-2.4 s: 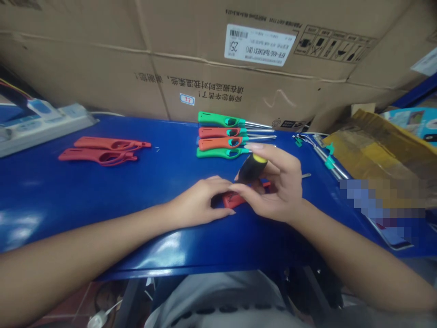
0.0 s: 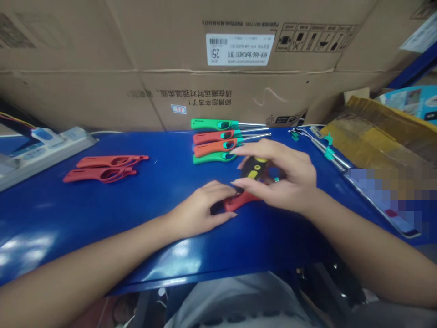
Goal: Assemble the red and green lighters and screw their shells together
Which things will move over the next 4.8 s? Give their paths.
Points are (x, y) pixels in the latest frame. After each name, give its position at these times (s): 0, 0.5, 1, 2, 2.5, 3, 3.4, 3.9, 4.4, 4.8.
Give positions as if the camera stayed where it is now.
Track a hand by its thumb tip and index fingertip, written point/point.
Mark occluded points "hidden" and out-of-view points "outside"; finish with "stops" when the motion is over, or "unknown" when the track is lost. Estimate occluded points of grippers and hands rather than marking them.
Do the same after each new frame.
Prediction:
black and yellow screwdriver: (251, 173) (249, 182) (247, 169) (251, 182) (247, 185) (241, 177) (241, 181) (247, 177) (249, 185) (246, 183)
right hand: (239, 183)/(230, 154) (250, 184)/(229, 161) (260, 164)/(232, 142) (242, 193)/(236, 176) (250, 188)/(229, 167) (251, 179)/(223, 164) (249, 184)/(223, 169) (239, 189)/(231, 169) (247, 190)/(232, 171) (236, 195)/(228, 173)

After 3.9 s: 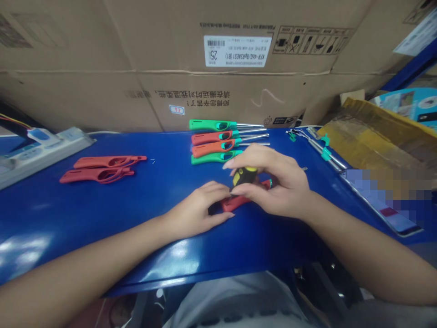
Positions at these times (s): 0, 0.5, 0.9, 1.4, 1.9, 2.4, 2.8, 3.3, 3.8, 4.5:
black and yellow screwdriver: (244, 178) (245, 185) (242, 183) (240, 186) (236, 186) (236, 187) (236, 188) (325, 113) (325, 120) (296, 144)
left hand: (233, 215)/(237, 202) (234, 215)/(237, 204) (233, 214)/(234, 205) (233, 214)/(236, 204) (233, 214)/(238, 204) (235, 212)/(238, 205) (234, 212)/(239, 204) (229, 210)/(239, 188) (226, 191)/(225, 199) (230, 209)/(235, 193)
right hand: (235, 190)/(228, 170) (243, 190)/(229, 172) (233, 196)/(224, 174) (242, 190)/(224, 172) (241, 187)/(221, 172) (232, 195)/(220, 177) (241, 195)/(221, 176) (314, 114)/(333, 75) (315, 120)/(315, 118) (289, 154)/(280, 148)

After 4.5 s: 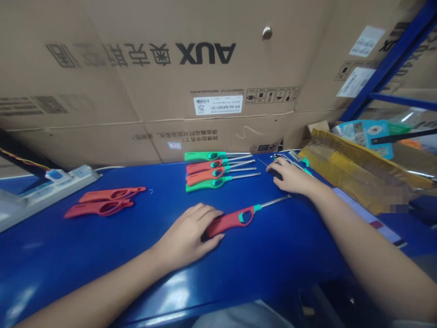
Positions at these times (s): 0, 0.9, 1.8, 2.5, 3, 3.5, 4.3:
red lighter with metal nozzle: (236, 219) (210, 158) (209, 160) stops
red lighter shell half: (111, 193) (111, 193) (111, 193) (111, 193) (110, 194) (133, 198) (187, 206)
left hand: (221, 234)/(225, 218) (196, 167)/(198, 164) (197, 167)/(198, 161) (161, 183)/(153, 194) (133, 195)/(127, 191) unknown
right hand: (274, 177)/(266, 172) (277, 174)/(271, 169) (274, 174)/(270, 167) (254, 175)/(260, 184) (252, 185)/(250, 188) (252, 185)/(251, 188) (236, 213)/(227, 205)

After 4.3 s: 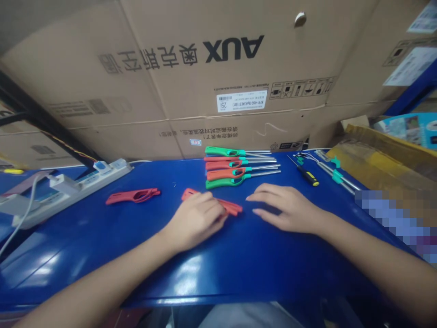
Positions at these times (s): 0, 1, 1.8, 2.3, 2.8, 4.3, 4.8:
red lighter shell half: (213, 200) (250, 206) (249, 197) (241, 200) (240, 200) (237, 200) (235, 198)
red lighter shell half: (214, 205) (247, 212) (246, 209) (249, 222) (247, 221) (242, 218) (239, 215)
left hand: (223, 213)/(219, 216) (226, 215)/(234, 199) (226, 216)/(229, 199) (224, 209)/(228, 197) (224, 213)/(230, 205) stops
right hand: (257, 211)/(247, 202) (265, 220)/(272, 215) (263, 189)/(264, 194) (259, 208)/(272, 214) (258, 209)/(259, 204) (256, 210)/(255, 207) (255, 209)/(252, 206)

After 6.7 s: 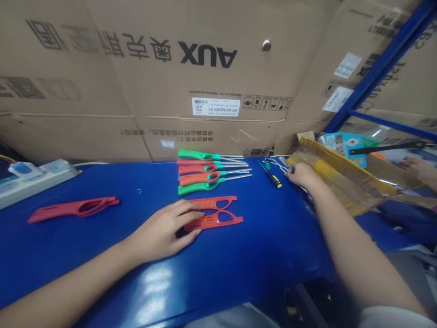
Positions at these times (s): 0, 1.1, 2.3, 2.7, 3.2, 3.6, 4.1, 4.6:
red lighter shell half: (214, 220) (200, 220) (202, 219) (204, 219) (203, 216) (201, 219) stops
metal nozzle tube with wires: (295, 177) (263, 180) (235, 205) (236, 207) (235, 210) (233, 216) stops
left hand: (197, 229)/(206, 219) (179, 228)/(189, 221) (196, 216)/(201, 221) (197, 220)/(202, 228) (197, 221)/(197, 227) (192, 215)/(194, 215) (193, 219)/(198, 217) (193, 220)/(201, 215)
right hand: (283, 173)/(286, 170) (255, 177)/(255, 178) (234, 210)/(232, 209) (233, 211)/(230, 209) (235, 214)/(230, 211) (233, 219)/(227, 215) (232, 218)/(228, 217) (234, 218)/(231, 219)

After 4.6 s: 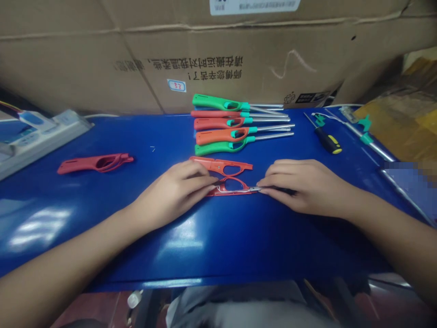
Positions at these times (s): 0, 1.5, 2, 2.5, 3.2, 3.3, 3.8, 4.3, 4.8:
left hand: (212, 188)/(222, 182) (213, 191)/(217, 186) (212, 192)/(216, 187) (214, 190)/(216, 185) (216, 189)/(220, 183) (215, 189)/(220, 183) (211, 188)/(221, 181) (212, 186)/(219, 185) (210, 190)/(214, 187)
right hand: (266, 190)/(259, 189) (247, 195)/(238, 188) (248, 192)/(246, 190) (247, 193)/(239, 193) stops

